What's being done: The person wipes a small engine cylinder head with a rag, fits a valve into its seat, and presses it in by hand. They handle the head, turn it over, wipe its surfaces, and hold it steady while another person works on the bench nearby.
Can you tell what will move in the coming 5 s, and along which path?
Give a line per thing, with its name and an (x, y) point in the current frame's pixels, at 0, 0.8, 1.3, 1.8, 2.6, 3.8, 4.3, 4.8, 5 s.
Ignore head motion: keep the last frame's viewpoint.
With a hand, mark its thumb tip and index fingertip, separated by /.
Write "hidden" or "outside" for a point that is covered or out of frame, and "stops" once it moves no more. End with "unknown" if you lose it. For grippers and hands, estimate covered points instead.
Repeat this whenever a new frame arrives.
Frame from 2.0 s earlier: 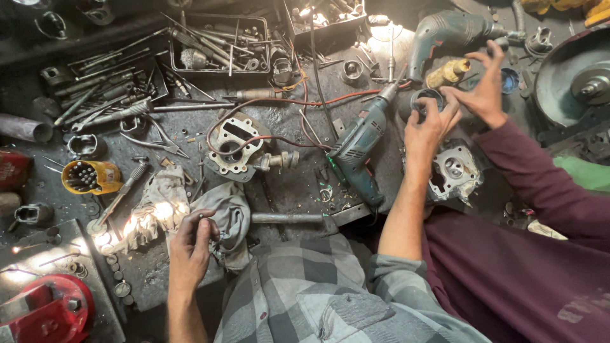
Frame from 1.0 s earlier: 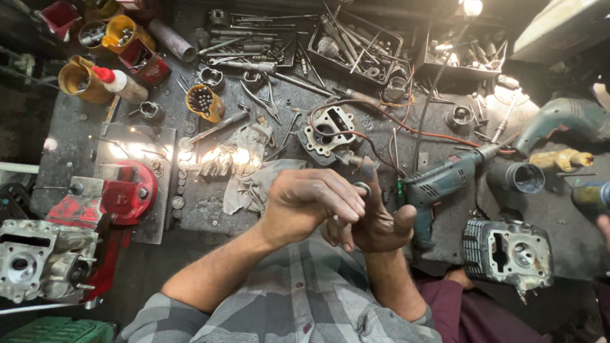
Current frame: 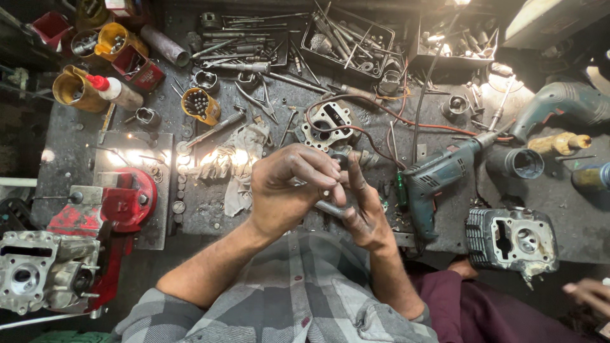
small metal engine valve: (335, 170) (342, 201) (280, 201) (230, 208) (94, 208) (114, 241) (157, 186) hidden hidden
left hand: (332, 181)/(327, 183) (317, 217)/(300, 218) (250, 233)/(235, 237) (187, 249)/(173, 258) (5, 339)/outside (3, 338)/outside outside outside outside
right hand: (348, 215)/(355, 155) (340, 247)/(347, 164) (290, 222)/(272, 197) (246, 246)/(237, 190) (49, 249)/(42, 217) (98, 251)/(57, 267) (216, 167)/(218, 149) (165, 208)/(167, 201) (111, 332)/(114, 324)

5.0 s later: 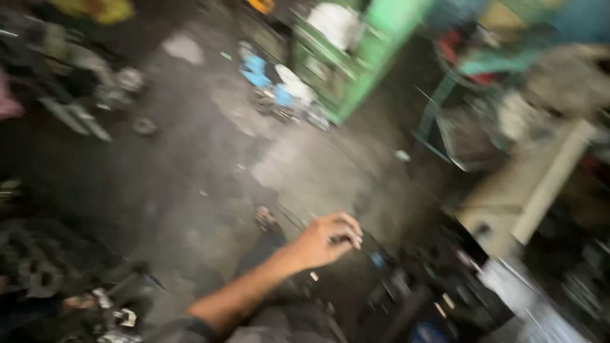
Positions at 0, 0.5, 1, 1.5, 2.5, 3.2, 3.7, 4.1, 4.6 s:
left hand: (353, 244)/(354, 245) (240, 92)/(241, 88) outside outside outside outside outside outside outside
right hand: (410, 288)/(413, 292) (259, 168)/(262, 171) (225, 23)/(228, 27) outside outside outside outside outside outside

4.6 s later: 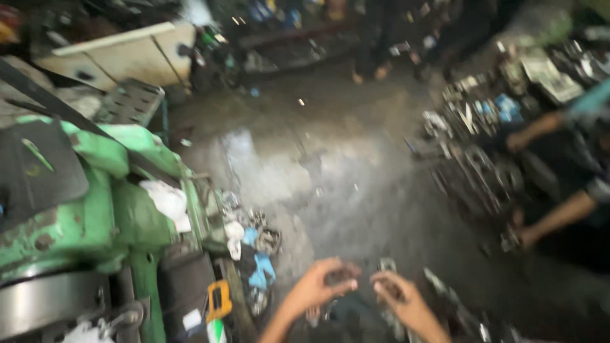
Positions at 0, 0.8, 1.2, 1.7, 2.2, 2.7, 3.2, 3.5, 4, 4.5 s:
thin dark rubber tube: (412, 270) (321, 104) (294, 49) outside outside hidden hidden hidden hidden hidden
left hand: (354, 286)/(355, 275) (318, 93)/(316, 97) (291, 42)/(290, 40) outside outside outside stops
right hand: (377, 287)/(377, 281) (322, 108)/(325, 105) (295, 56)/(295, 53) outside outside outside outside outside outside outside

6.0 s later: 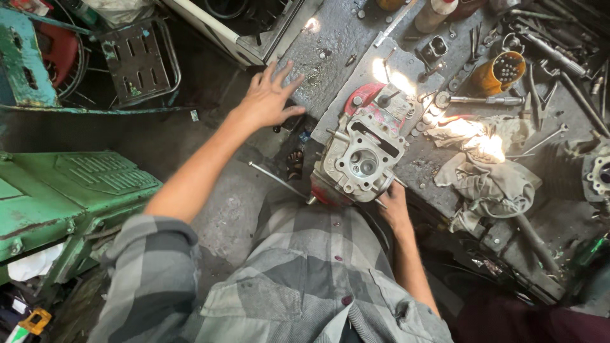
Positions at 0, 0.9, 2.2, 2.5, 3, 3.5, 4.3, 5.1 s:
left hand: (303, 110)/(302, 74) (316, 110)/(314, 77) (267, 35)/(338, 53) (321, 127)/(353, 83) (396, 225)/(367, 154) (417, 216)/(366, 162) (372, 257)/(377, 236) (355, 264)/(363, 246)
right hand: (371, 185)/(371, 172) (369, 175)/(370, 164) (368, 173)/(371, 153) (367, 170)/(366, 158) (364, 162)/(364, 149) (368, 159)/(361, 150) (370, 168)/(374, 154) (414, 194)/(407, 159)

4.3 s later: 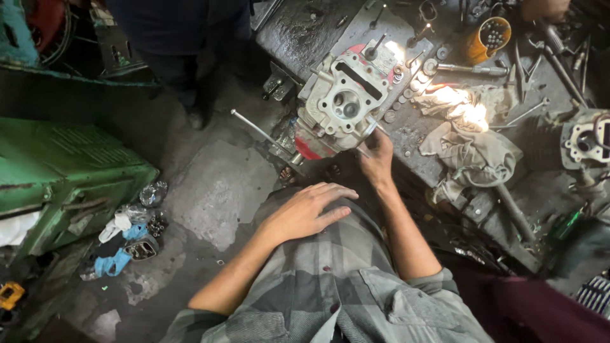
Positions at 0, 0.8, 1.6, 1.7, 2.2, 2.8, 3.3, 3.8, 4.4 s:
small metal engine valve: (350, 110) (350, 110) (350, 110) (350, 110) (357, 123) (355, 127) stops
left hand: (349, 213)/(355, 196) (333, 223)/(343, 209) (344, 203)/(352, 192) (348, 186)/(353, 170) (370, 138)/(372, 125) (364, 151)/(368, 141) (358, 159)/(362, 148) (361, 154)/(365, 142) (362, 156)/(367, 144)
right hand: (354, 138)/(359, 124) (390, 141)/(385, 108) (365, 148)/(369, 117) (371, 147)/(377, 122) (358, 132)/(374, 115) (351, 136)/(357, 123) (354, 135)/(364, 120) (357, 123)/(389, 101) (357, 138)/(373, 121)

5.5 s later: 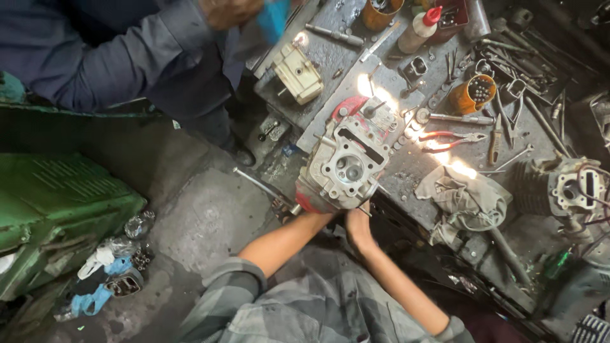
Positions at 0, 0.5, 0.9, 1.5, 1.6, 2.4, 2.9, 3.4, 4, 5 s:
small metal engine valve: (354, 172) (352, 169) (350, 171) (351, 172) (351, 172) (349, 173) (351, 173) (344, 171) (340, 167) (330, 161)
right hand: (353, 177)/(370, 159) (348, 174)/(363, 153) (352, 172)/(362, 154) (355, 176)/(370, 157) (354, 176)/(373, 157) (351, 177)/(381, 155) (351, 173)/(387, 153) (362, 163)/(398, 145) (379, 166)/(404, 146) (366, 155)/(395, 140)

